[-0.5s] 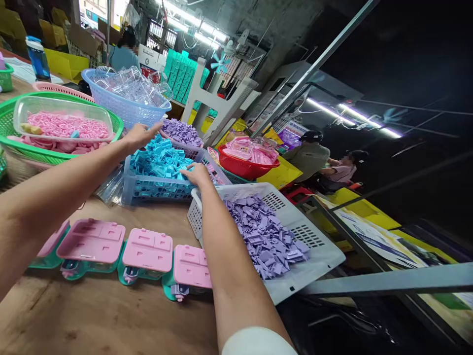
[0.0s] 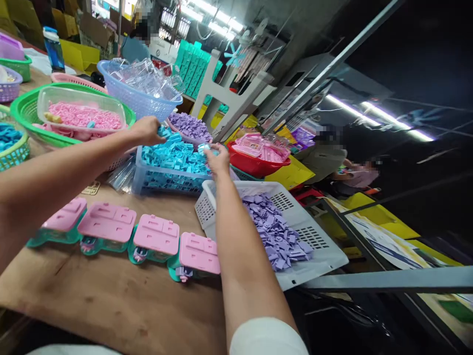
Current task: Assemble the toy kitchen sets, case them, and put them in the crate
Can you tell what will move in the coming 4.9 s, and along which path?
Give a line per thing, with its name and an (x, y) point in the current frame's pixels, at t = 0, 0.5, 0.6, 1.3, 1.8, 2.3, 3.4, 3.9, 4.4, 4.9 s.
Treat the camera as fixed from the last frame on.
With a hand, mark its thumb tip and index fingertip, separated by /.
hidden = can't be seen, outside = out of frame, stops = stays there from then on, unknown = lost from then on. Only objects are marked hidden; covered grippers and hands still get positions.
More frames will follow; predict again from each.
blue plastic toy part: (203, 149) (210, 156) (210, 150) (140, 287) (74, 278) (41, 196) stops
blue plastic toy part: hidden hidden (148, 214) (104, 280) (104, 280) (104, 280) (104, 280) (106, 254) (109, 209) (108, 212)
blue plastic toy part: hidden hidden (218, 166) (155, 298) (148, 304) (141, 310) stops
blue plastic toy part: (163, 131) (136, 164) (123, 204) (80, 286) (72, 292) stops
left hand: (164, 143)/(157, 142) (161, 189)/(141, 189) (145, 232)/(126, 231) (90, 299)/(101, 269) (58, 309)/(76, 275) (23, 205)/(43, 190) (32, 221)/(35, 200) (81, 287)/(91, 244) (104, 209)/(113, 207) (101, 206)/(109, 204)
right hand: (205, 150)/(209, 146) (214, 152)/(213, 151) (211, 152)/(211, 151) (143, 297)/(140, 281) (57, 295)/(81, 254) (7, 207)/(48, 198) (41, 233)/(50, 222) (84, 264)/(96, 246) (106, 199)/(112, 212) (106, 204)/(114, 207)

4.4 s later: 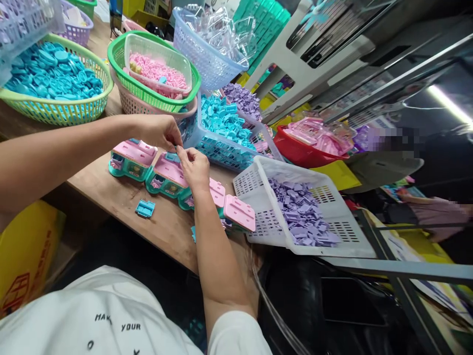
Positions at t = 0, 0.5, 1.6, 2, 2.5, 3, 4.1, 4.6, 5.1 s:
blue plastic toy part: (172, 157) (173, 158) hidden hidden (175, 147) stops
blue plastic toy part: (194, 234) (194, 234) (218, 170) (210, 175) (211, 170) stops
blue plastic toy part: (145, 209) (145, 209) (145, 209) (145, 209) (145, 209) (203, 198) (233, 192) (245, 190) (246, 194)
left hand: (175, 153)/(178, 154) (173, 150)/(174, 151) (220, 173)/(213, 175) (214, 170)/(206, 171) (192, 200)/(202, 187) (217, 204)/(218, 201) (240, 194)/(242, 194) (246, 198)/(238, 192) unknown
right hand: (177, 145)/(177, 159) (177, 149)/(178, 155) (221, 173)/(221, 177) (217, 169)/(215, 177) (221, 186)/(222, 181) (210, 212)/(212, 192) (247, 198)/(240, 182) (248, 198)/(247, 182) (313, 181)/(309, 177)

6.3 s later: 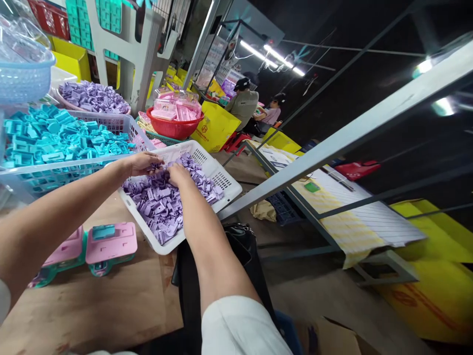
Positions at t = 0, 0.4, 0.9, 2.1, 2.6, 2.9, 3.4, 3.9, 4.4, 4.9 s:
purple plastic toy part: hidden hidden hidden (117, 300) (136, 300) (138, 300) (130, 248) (132, 249) (131, 247) (132, 245)
pink and teal toy bus: (111, 248) (111, 248) (111, 248) (111, 248) (115, 258) (114, 258) (113, 259) (117, 251) (118, 255) (118, 255)
left hand: (168, 162)/(164, 167) (160, 173)/(155, 177) (157, 188)/(155, 184) (84, 292)/(103, 272) (82, 291)/(102, 269) (83, 288)/(94, 275) (97, 292)/(113, 276) (100, 295)/(121, 278) (98, 296)/(114, 288) (100, 295)/(113, 289)
right hand: (168, 180)/(163, 175) (163, 179)/(162, 173) (170, 177)/(166, 178) (115, 302)/(122, 268) (152, 297)/(140, 282) (142, 304)/(133, 291) (126, 252)/(133, 243) (122, 252)/(129, 249) (127, 255)/(135, 243) (129, 258)/(130, 254)

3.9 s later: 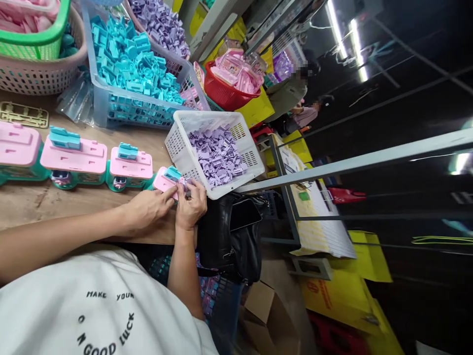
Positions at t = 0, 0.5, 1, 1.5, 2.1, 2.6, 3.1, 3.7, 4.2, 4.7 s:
purple plastic toy part: hidden hidden hidden hidden hidden hidden hidden hidden (164, 197) (150, 152)
purple plastic toy part: hidden hidden hidden hidden hidden hidden hidden hidden (151, 190) (150, 159)
left hand: (160, 206)/(171, 202) (157, 207)/(164, 207) (158, 207)/(163, 207) (157, 207)/(161, 207) (158, 208)/(163, 208) (158, 207)/(162, 209) (160, 209)/(165, 208) (159, 208)/(162, 209) (167, 197)/(166, 192) (154, 168)/(157, 152)
right hand: (180, 184)/(179, 184) (184, 186)/(183, 182) (185, 189)/(181, 187) (181, 186)/(182, 174) (181, 185)/(188, 174) (183, 186)/(184, 174) (184, 192)/(182, 177) (182, 194)/(182, 180) (181, 195)/(178, 182) (157, 163)/(151, 153)

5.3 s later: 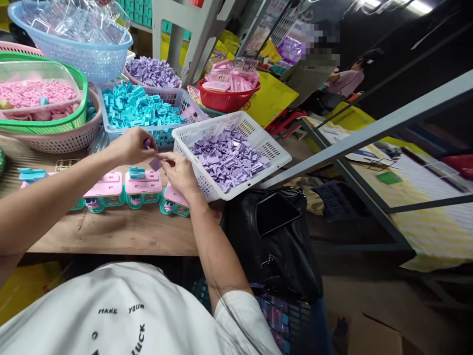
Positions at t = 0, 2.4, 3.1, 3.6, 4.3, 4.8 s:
purple plastic toy part: (155, 163) (154, 175) (154, 173) (155, 172) hidden hidden
purple plastic toy part: (149, 144) hidden hidden hidden (103, 170) (111, 174)
left hand: (155, 155)/(154, 157) (152, 172)/(149, 169) (153, 168)/(149, 165) (155, 172)/(154, 167) (111, 183)/(124, 169) (110, 174)/(116, 173)
right hand: (160, 160)/(152, 156) (154, 169)/(150, 170) (155, 169)/(152, 170) (156, 170)/(151, 170) (107, 170)/(116, 172) (118, 175)/(112, 168)

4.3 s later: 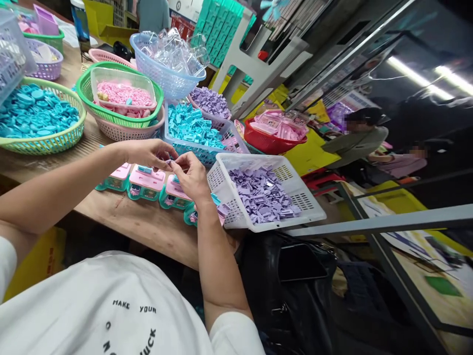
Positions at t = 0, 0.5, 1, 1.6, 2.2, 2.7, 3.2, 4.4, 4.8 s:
purple plastic toy part: (170, 161) (164, 166) (160, 171) (163, 171) (160, 174) stops
purple plastic toy part: hidden hidden hidden hidden (127, 151) (126, 148) (130, 146) (120, 163) (121, 164)
left hand: (171, 173)/(179, 166) (162, 167)/(164, 167) (159, 167)/(163, 168) (164, 171)/(164, 172) (136, 138)/(136, 141) (126, 140)/(124, 143) (127, 142)/(127, 148) (117, 163)/(115, 160) (118, 115)/(117, 120)
right hand: (170, 162)/(174, 166) (168, 169)/(164, 162) (161, 172)/(163, 170) (164, 174)/(165, 174) (124, 156)/(122, 150) (123, 143)/(123, 142) unknown

